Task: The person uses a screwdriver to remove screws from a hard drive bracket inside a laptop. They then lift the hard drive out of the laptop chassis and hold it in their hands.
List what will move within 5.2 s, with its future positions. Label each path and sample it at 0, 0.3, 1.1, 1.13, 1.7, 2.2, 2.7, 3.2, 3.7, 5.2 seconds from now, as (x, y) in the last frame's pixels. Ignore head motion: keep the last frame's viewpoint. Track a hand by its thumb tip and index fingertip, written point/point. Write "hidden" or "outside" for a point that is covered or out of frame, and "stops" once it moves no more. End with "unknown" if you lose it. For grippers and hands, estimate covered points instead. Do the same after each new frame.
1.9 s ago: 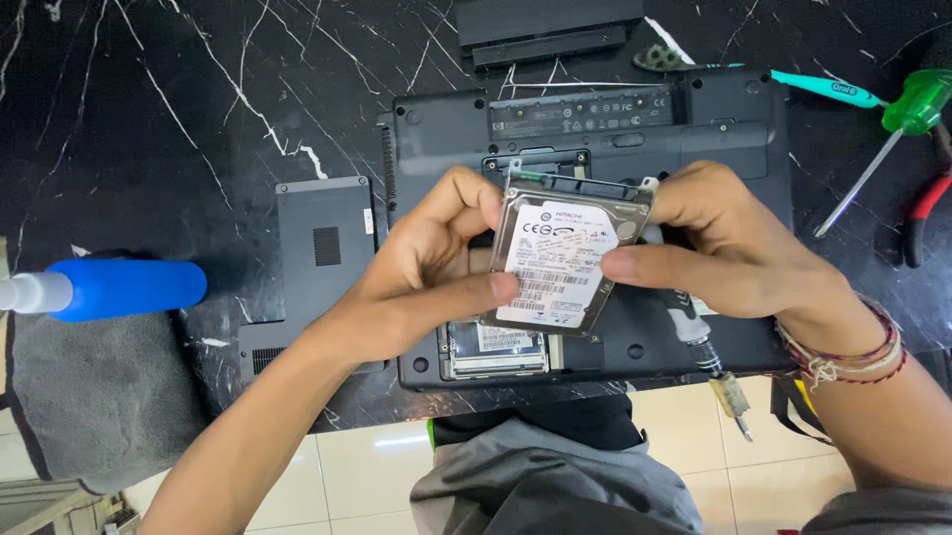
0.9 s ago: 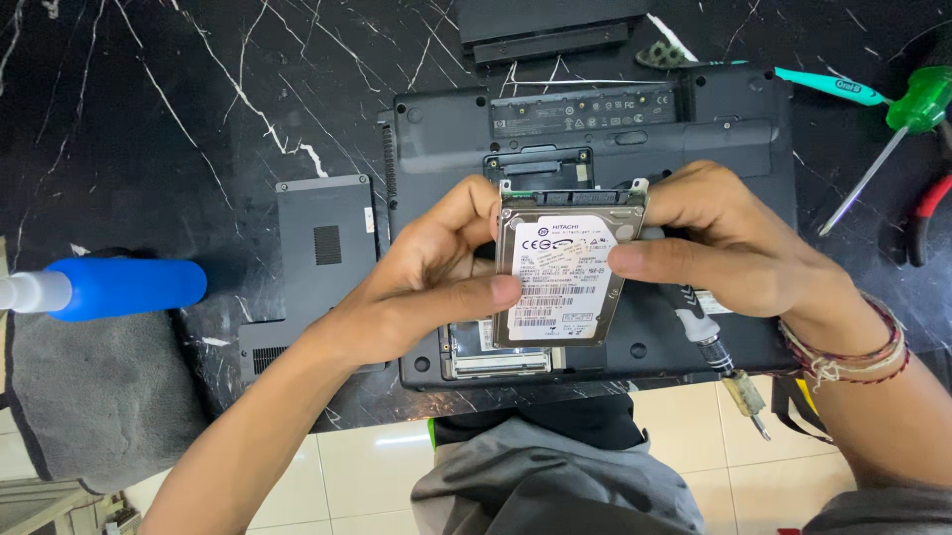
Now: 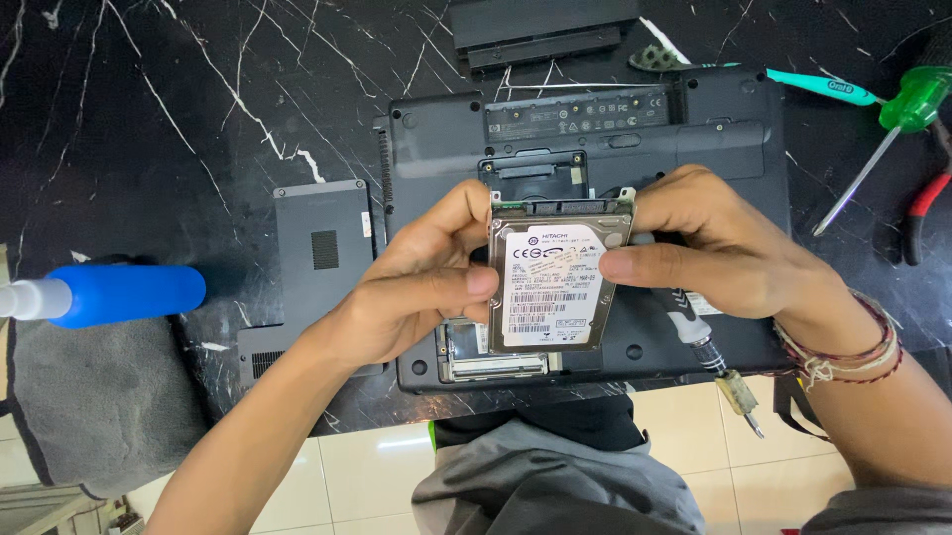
Hitachi hard drive in metal bracket: (555, 275) (555, 275) (555, 277) (555, 277) (556, 277) (554, 278) (553, 280) (552, 280) (550, 281) (849, 277)
black and white precision screwdriver: (690, 325) (691, 326) (691, 327) (692, 328) (692, 328) (692, 327) (692, 327) (691, 326) (691, 326) outside
left hand: (494, 278)/(492, 251) (495, 280)/(496, 248) (495, 283)/(492, 250) (494, 282)/(493, 250) (493, 284)/(494, 251) (492, 284)/(494, 249) (491, 286)/(493, 251) (490, 286)/(493, 252) (497, 281)/(496, 251) (854, 304)/(808, 204)
right hand: (605, 261)/(621, 284) (606, 263)/(606, 284) (604, 262)/(626, 283) (605, 261)/(627, 283) (607, 258)/(663, 273) (609, 255)/(660, 274) (610, 253)/(650, 283) (610, 252)/(648, 284) (605, 254)/(670, 273) outside

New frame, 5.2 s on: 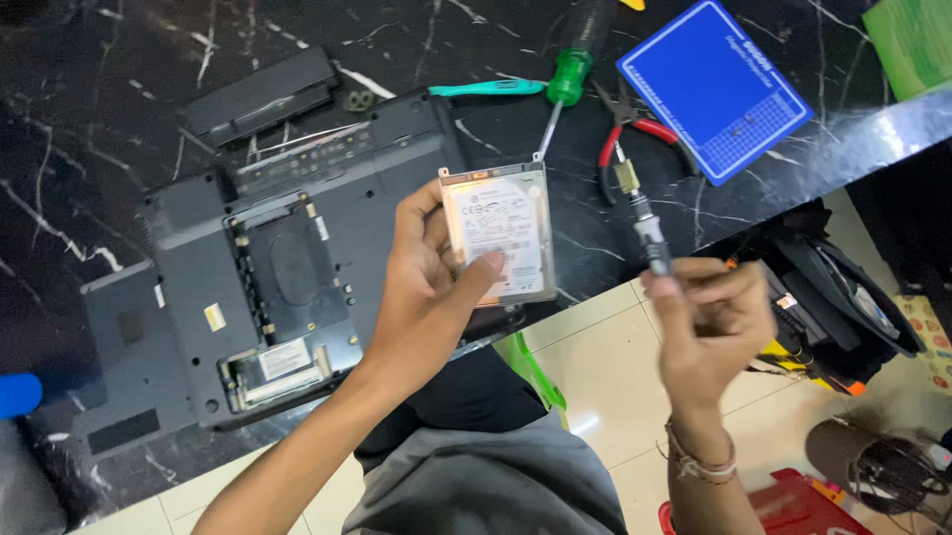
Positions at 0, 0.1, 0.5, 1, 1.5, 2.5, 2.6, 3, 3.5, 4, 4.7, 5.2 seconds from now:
Hitachi hard drive in metal bracket: (498, 236) (513, 233) (540, 225) (460, 230) (293, 291) (264, 305) (246, 300) (243, 296) (257, 313) (245, 341) (260, 338) (251, 336)
black and white precision screwdriver: (649, 230) (628, 234) (600, 214) (579, 199) stops
left hand: (494, 257)/(459, 188) (514, 257)/(470, 176) (541, 257)/(491, 161) (457, 260)/(405, 178) (307, 319)/(249, 248) (262, 339)/(214, 270) (243, 327)/(185, 258) (224, 316)/(181, 244) (204, 329)/(196, 271) (174, 371)/(174, 350) (207, 364)/(185, 384) (206, 366)/(195, 392)
right hand: (664, 274)/(697, 303) (641, 281)/(671, 304) (598, 260)/(614, 269) (542, 258)/(537, 255) (318, 308)/(317, 300) (466, 325)/(490, 329) (265, 292)/(250, 247) (268, 296)/(265, 213) (286, 322)/(259, 222) (269, 330)/(247, 321) (344, 327)/(259, 312) (296, 302)/(256, 314)

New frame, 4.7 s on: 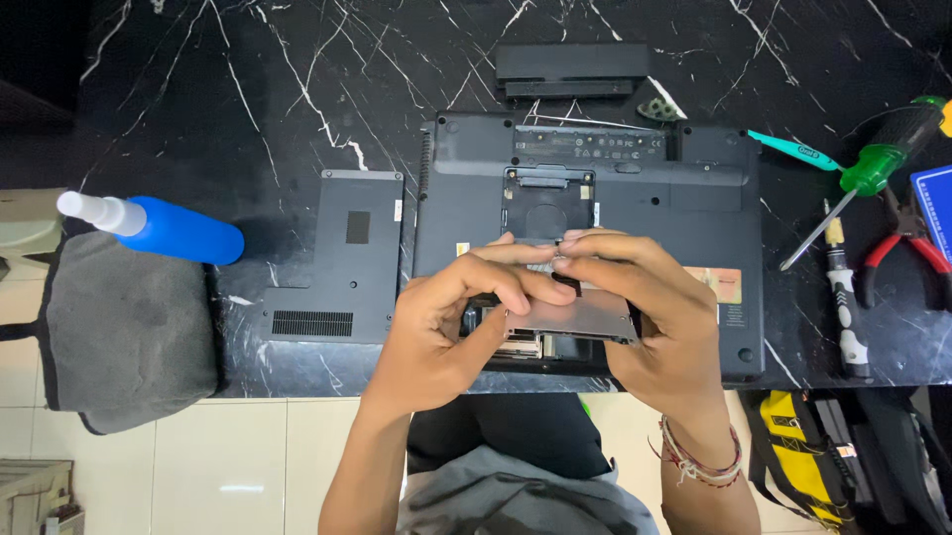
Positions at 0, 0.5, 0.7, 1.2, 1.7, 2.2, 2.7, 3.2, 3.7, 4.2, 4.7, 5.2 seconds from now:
Hitachi hard drive in metal bracket: (565, 297) (560, 292) (569, 300) (574, 303) (573, 304) (573, 260) (576, 266) (579, 277) (581, 275) (570, 287) (571, 289) (594, 308)
left hand: (508, 300)/(519, 315) (493, 300)/(517, 325) (518, 295)/(526, 306) (520, 302)/(534, 304) (520, 300)/(535, 307) (524, 314)/(500, 214) (508, 310)/(541, 238) (511, 293)/(537, 234) (526, 289)/(542, 266) (524, 290)/(528, 299) (526, 293)/(528, 301) (547, 336)/(547, 296)
right hand: (617, 318)/(562, 271) (604, 277)/(563, 272) (613, 307)/(565, 273) (592, 297)/(561, 279) (597, 304)/(562, 279) (598, 296)/(654, 216) (633, 280)/(645, 213) (639, 300)/(630, 222) (614, 289)/(615, 307) (612, 298)/(605, 299) (609, 298)/(607, 306) (613, 306)/(607, 291)

